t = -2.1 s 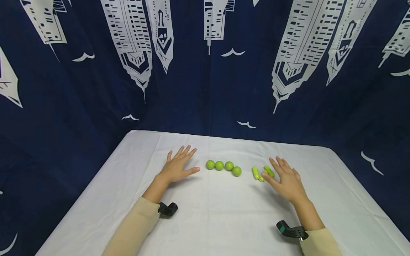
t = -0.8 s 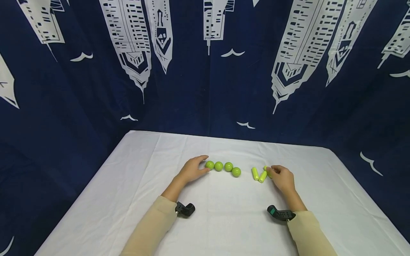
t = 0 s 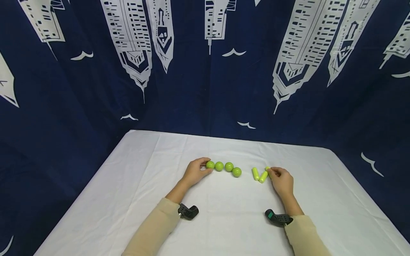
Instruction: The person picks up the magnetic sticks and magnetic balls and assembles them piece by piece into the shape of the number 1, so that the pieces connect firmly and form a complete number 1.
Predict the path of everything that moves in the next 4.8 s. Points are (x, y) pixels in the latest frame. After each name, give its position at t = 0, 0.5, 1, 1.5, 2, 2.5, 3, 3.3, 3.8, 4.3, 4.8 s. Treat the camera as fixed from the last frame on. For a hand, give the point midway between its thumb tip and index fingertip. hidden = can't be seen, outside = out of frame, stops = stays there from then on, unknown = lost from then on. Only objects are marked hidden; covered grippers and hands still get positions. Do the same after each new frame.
green magnetic ball: (210, 165) (210, 165) (209, 165) (207, 161) (205, 160) stops
lime magnetic stick: (268, 171) (272, 172) (274, 171) (274, 169) (271, 163) (261, 160) (247, 160) (241, 162) (233, 165) (221, 170) (214, 171)
left hand: (216, 165) (215, 165) (214, 165) (210, 161) (209, 160) stops
right hand: (275, 169) (277, 172) (280, 172) (280, 170) (277, 163) (266, 160) (252, 160) (246, 162) (238, 166) (226, 170) (218, 171)

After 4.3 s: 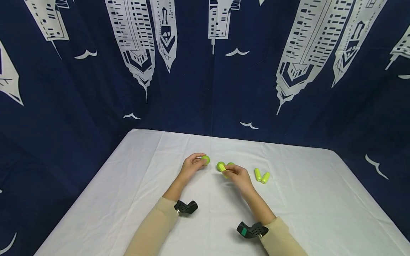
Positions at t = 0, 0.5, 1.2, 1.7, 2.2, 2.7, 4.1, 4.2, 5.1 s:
lime magnetic stick: (224, 170) (216, 171) (210, 172) (209, 172) (210, 172) (209, 170) (211, 168) (212, 169) (206, 168)
left hand: (210, 158) (210, 158) (210, 158) (210, 158) (211, 159) (211, 158) (212, 162) (213, 166) (213, 169)
right hand: (228, 170) (221, 171) (214, 172) stops

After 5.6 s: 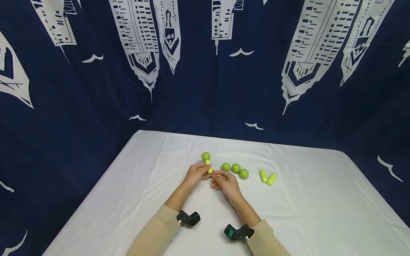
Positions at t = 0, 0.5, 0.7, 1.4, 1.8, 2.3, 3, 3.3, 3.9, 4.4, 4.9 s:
green magnetic ball: (226, 167) (226, 167) (226, 167) (226, 167) (226, 167) (224, 166) (224, 165) (224, 166) (222, 168) (218, 170) (216, 174)
right hand: (218, 175) (226, 164) (227, 163) (229, 165) (230, 166) (229, 166) (228, 165) (228, 165) (226, 168) (223, 170) (220, 174)

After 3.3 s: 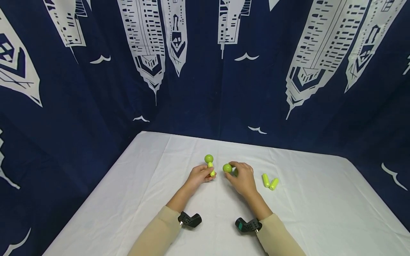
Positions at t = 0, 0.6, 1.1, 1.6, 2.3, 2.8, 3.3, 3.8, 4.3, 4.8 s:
green magnetic ball: (227, 169) (225, 170) (221, 173) (219, 176) (216, 181) (215, 181) (214, 180) (214, 181) (216, 181) (217, 178)
right hand: (231, 168) (229, 171) (226, 173) (224, 177) (220, 182) (219, 182) (219, 181) (219, 182) (220, 181) (221, 179)

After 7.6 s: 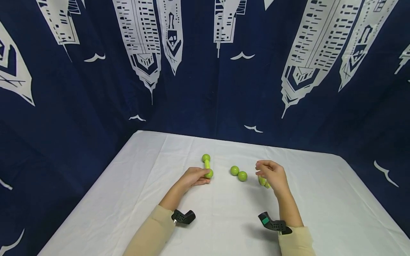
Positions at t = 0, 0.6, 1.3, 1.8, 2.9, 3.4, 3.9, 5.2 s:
lime magnetic stick: (267, 185) (267, 185) (267, 185) (270, 182) (272, 179) (269, 178) (265, 173) (238, 175)
right hand: (262, 163) (285, 177) (279, 184) (276, 185) (278, 181) (275, 176) (269, 170) (241, 171)

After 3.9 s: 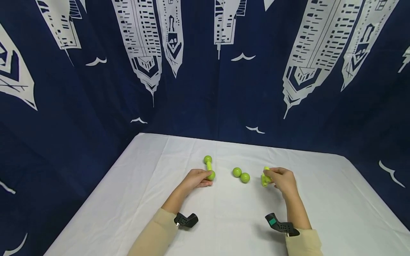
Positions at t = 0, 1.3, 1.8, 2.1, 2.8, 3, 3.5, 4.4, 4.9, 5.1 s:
lime magnetic stick: (267, 174) (240, 176) (228, 180) (222, 182) (215, 186) stops
right hand: (271, 171) (243, 173) (233, 176) (227, 179) (219, 183) stops

